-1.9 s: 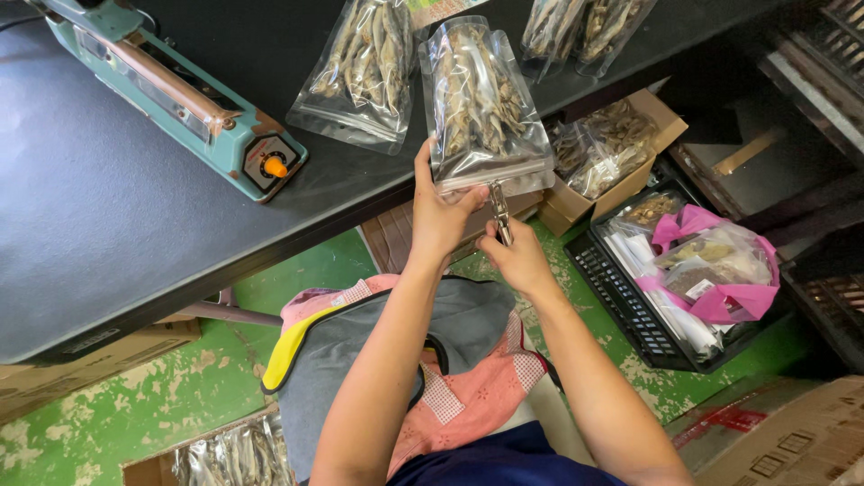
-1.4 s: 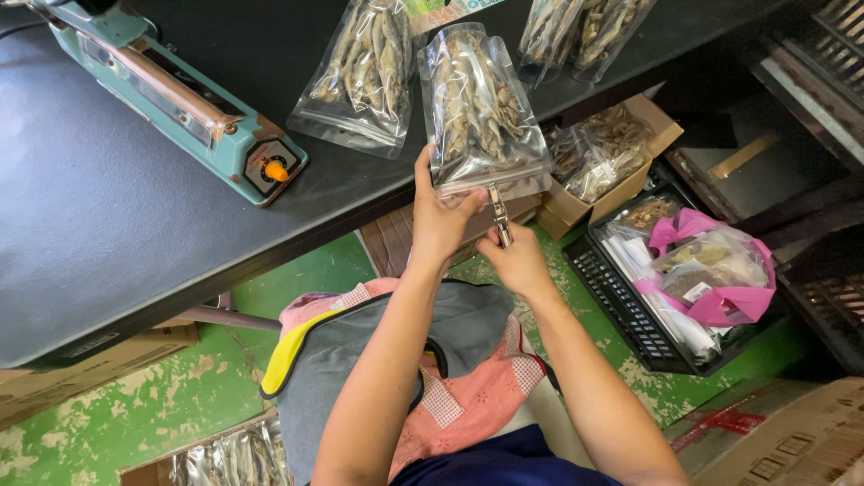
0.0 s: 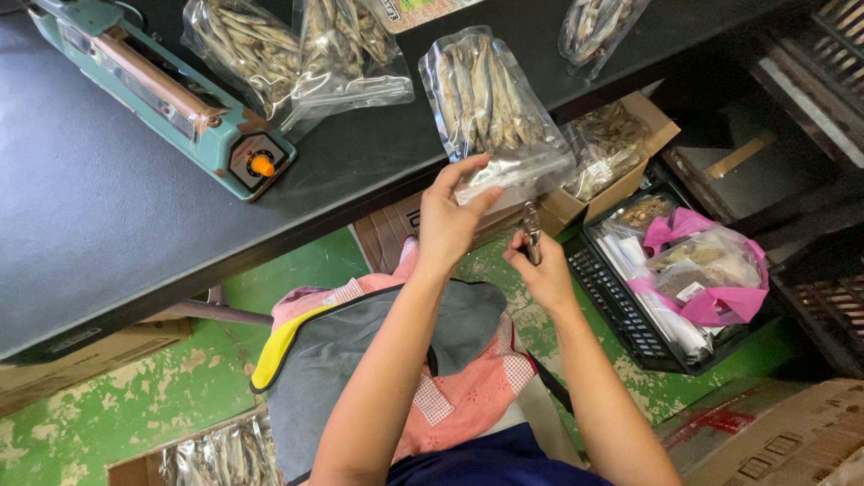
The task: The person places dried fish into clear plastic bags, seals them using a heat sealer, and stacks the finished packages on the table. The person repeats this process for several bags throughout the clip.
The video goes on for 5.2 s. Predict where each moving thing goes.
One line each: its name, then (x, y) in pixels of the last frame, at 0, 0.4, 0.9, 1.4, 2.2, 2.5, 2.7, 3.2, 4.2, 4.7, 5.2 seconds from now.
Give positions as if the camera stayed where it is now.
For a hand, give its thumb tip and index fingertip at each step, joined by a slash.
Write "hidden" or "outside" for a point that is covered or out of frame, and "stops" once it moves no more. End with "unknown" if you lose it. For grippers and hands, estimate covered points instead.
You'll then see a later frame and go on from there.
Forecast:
metal hole punch pliers: (531, 232) (511, 222) (509, 211) (509, 210) (666, 31) (620, 156) (587, 208) (536, 198) (549, 68) (518, 53) (518, 53)
clear bag of dried fish: (491, 113) (487, 108) (484, 101) (484, 103) (405, 75) stops
clear bag of dried fish: (598, 30) (598, 30) (598, 30) (598, 30) (563, 27) (531, 90) (537, 92) (532, 86) (469, 113) (360, 234) (147, 412)
left hand: (492, 191)/(483, 162) (491, 194)/(475, 157) (487, 193)/(471, 152) (485, 194)/(471, 151) (463, 147)/(484, 146) (505, 157)/(514, 148) (519, 172)/(523, 171) (515, 175)/(521, 169) (413, 132)/(428, 128) (299, 210)/(329, 208) (51, 450)/(107, 405)
right hand: (509, 252)/(516, 247) (492, 247)/(498, 240) (488, 236)/(498, 233) (486, 237)/(502, 239) (607, 84)/(604, 41) (589, 180)/(588, 156) (555, 224)/(566, 214) (512, 223)/(519, 220) (551, 97)/(567, 67) (411, 255)/(397, 166) (258, 387)/(205, 320)

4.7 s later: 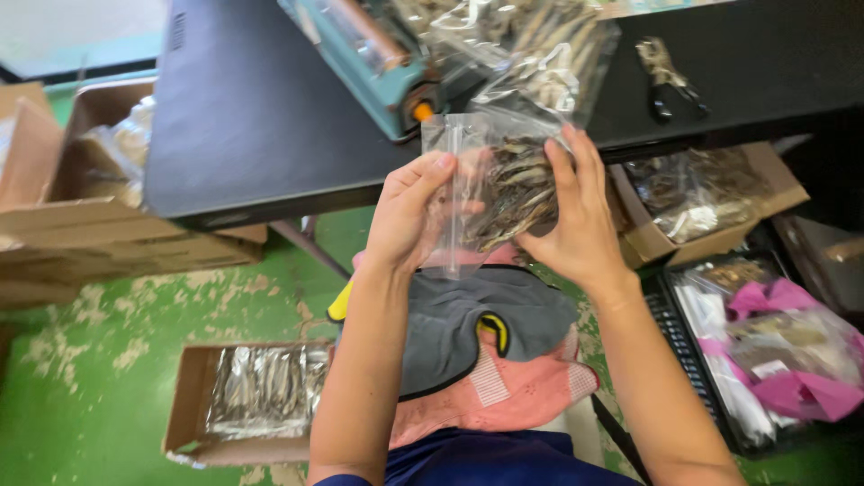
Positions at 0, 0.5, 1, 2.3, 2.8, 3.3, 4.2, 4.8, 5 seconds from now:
clear bag of dried fish: (497, 192) (288, 277) (191, 446) (587, 206) (619, 79) (606, 54) (621, 48) stops
left hand: (442, 158)/(466, 164) (195, 291)/(238, 273) (154, 463)/(173, 449) (535, 216)/(532, 207) (572, 165)/(586, 141) (560, 166)/(568, 119) (550, 140)/(550, 136) (552, 152)/(559, 145) (549, 157)/(556, 148)
right hand: (515, 233)/(544, 143) (342, 307)/(329, 230) (257, 463)/(194, 373) (558, 225)/(575, 187) (661, 154)/(632, 117) (619, 152)/(621, 117) (579, 152)/(568, 158) (569, 158)/(559, 164) (566, 160)/(555, 166)

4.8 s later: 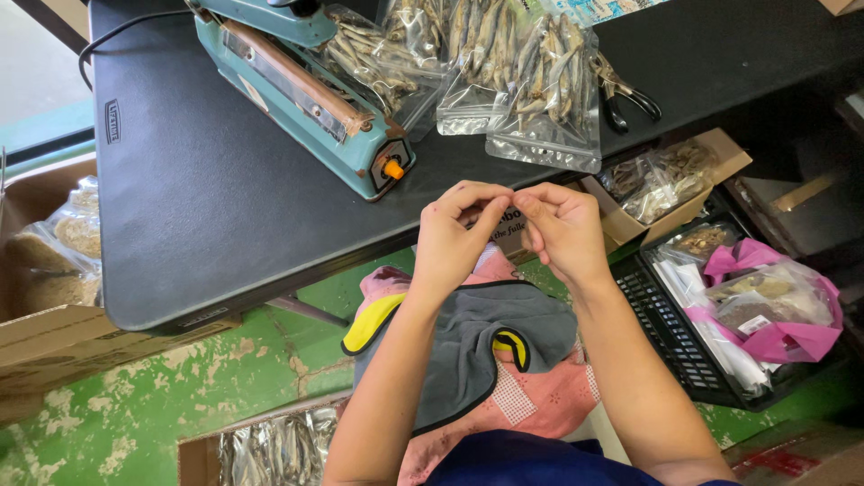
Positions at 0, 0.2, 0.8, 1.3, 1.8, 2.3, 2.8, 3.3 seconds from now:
left hand: (504, 201)/(509, 192) (502, 205)/(506, 196) (503, 208)/(501, 200) (505, 212)/(496, 209) (501, 212)/(496, 206) (499, 215)/(490, 211) (492, 213)/(490, 208) (492, 216)/(483, 212)
right hand: (521, 197)/(512, 203) (519, 200)/(510, 205) (513, 203)/(506, 206) (511, 208)/(503, 212) (511, 206)/(502, 212) (504, 210)/(495, 213) (503, 209)/(493, 213) (497, 211)/(489, 215)

